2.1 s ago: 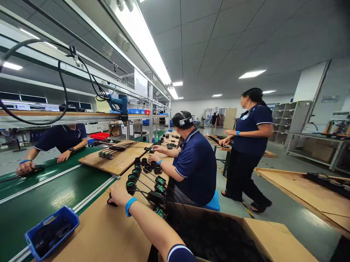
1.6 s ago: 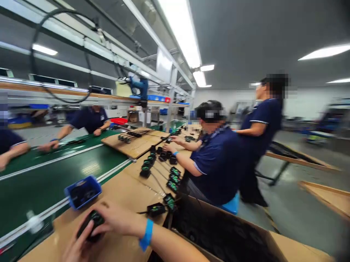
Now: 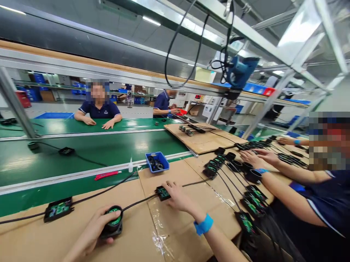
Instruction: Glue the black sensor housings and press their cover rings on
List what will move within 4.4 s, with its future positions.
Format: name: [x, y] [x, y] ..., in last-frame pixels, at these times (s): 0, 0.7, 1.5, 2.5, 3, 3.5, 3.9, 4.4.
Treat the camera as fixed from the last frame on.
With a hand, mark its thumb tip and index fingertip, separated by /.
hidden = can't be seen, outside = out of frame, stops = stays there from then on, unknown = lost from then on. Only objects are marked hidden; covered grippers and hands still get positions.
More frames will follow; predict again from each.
black sensor housing with cable and circuit box: [112, 221] [109, 215] [115, 221] stops
small white glue bottle: [131, 167] [135, 166] [154, 208] [144, 204] [135, 207] [131, 208] [129, 208] [132, 206]
left hand: [121, 209]/[119, 207] [120, 227]/[119, 209] [116, 236]/[122, 212] [115, 238]/[123, 213] [114, 234]/[124, 213] stops
right hand: [161, 196]/[159, 185] [133, 163]/[133, 161] [155, 205]/[154, 207] [143, 200]/[143, 203] [133, 211]/[132, 208] [129, 211]/[128, 209] [128, 211]/[126, 211] [131, 212]/[129, 207]

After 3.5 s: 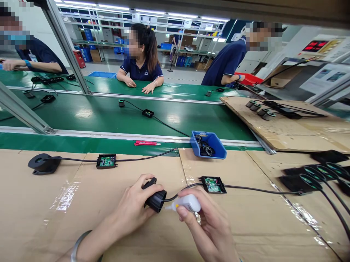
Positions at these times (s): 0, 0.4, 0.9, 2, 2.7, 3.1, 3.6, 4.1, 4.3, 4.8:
black sensor housing with cable and circuit box: [155, 196] [155, 197] [155, 196] [154, 195] [156, 195] [156, 195] [156, 196] [156, 197] [158, 197] [164, 205]
small white glue bottle: [185, 205] [183, 204] [188, 204] [191, 202] [186, 205] [186, 210] [186, 213] [210, 209] [216, 210] [188, 208]
left hand: [152, 203]/[163, 191] [151, 202]/[163, 190] [151, 202]/[163, 190] [151, 203]/[162, 189] [151, 200]/[164, 190] [150, 199]/[163, 190] [149, 199]/[163, 190] [154, 201]/[161, 189] [170, 214]/[160, 189] [178, 226]/[164, 200]
right hand: [180, 204]/[177, 201] [179, 205]/[176, 203] [181, 206]/[180, 199] [184, 202]/[184, 193] [179, 205]/[179, 199] [179, 209]/[178, 202] [180, 212]/[180, 206] [202, 208]/[202, 199] [207, 209]/[209, 201] [181, 208]/[182, 200]

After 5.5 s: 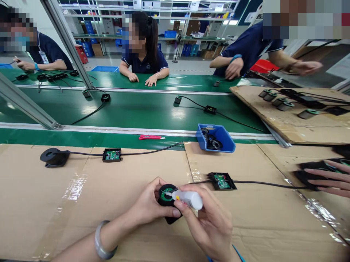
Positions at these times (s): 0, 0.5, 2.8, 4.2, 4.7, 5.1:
black sensor housing with cable and circuit box: [169, 199] [170, 199] [159, 180] [158, 188] [158, 188] [159, 183]
small white glue bottle: [187, 199] [191, 198] [178, 134] [176, 136] stops
black cover ring: hidden hidden hidden [175, 170] [153, 169] [132, 172]
left hand: [183, 217]/[168, 193] [183, 218]/[168, 194] [162, 187]/[157, 173] [158, 169]/[166, 164] [153, 170]/[157, 162] [136, 177]/[138, 172]
right hand: [181, 197]/[181, 191] [183, 197]/[184, 191] [173, 130]/[176, 130] [182, 169]/[175, 175] [176, 177]/[172, 166] [177, 184]/[174, 183]

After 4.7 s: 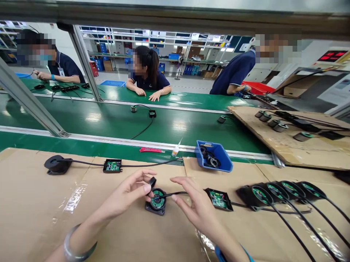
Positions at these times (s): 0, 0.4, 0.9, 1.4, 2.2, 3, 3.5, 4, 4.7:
black sensor housing with cable and circuit box: [156, 201] [157, 198] [157, 197] [159, 195] [161, 193] [161, 194] [162, 194] [161, 196] [160, 209]
black cover ring: [151, 183] [130, 185] [140, 185] [158, 195] [160, 193] [159, 196] [160, 196] [159, 200] [159, 211]
left hand: [152, 185]/[156, 176] [134, 190]/[136, 185] [141, 190]/[145, 180] [160, 203]/[164, 193] [159, 204]/[167, 200] [158, 203]/[164, 203] [163, 203]/[164, 203] [158, 207]/[165, 205] [163, 212]/[165, 190]
right hand: [173, 193]/[170, 181] [174, 201]/[171, 199] [172, 202]/[171, 206] [178, 204]/[171, 206] [180, 203]/[172, 206] [180, 204]/[173, 204] [179, 204]/[172, 203] [180, 202]/[173, 199] [165, 212]/[160, 197]

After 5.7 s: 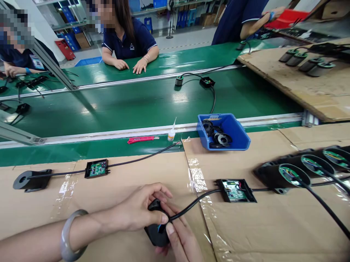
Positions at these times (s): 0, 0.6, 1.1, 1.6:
black sensor housing with cable and circuit box: [157, 224] [152, 225] [151, 224] [148, 227]
black cover ring: [159, 229] [152, 223] [152, 221] [149, 224]
left hand: [169, 226]/[170, 201] [158, 213]/[160, 194] [161, 220]/[157, 195] [145, 215]/[148, 203]
right hand: [168, 222]/[158, 203] [161, 219]/[151, 202] [155, 222]/[150, 204] [151, 224]/[156, 202]

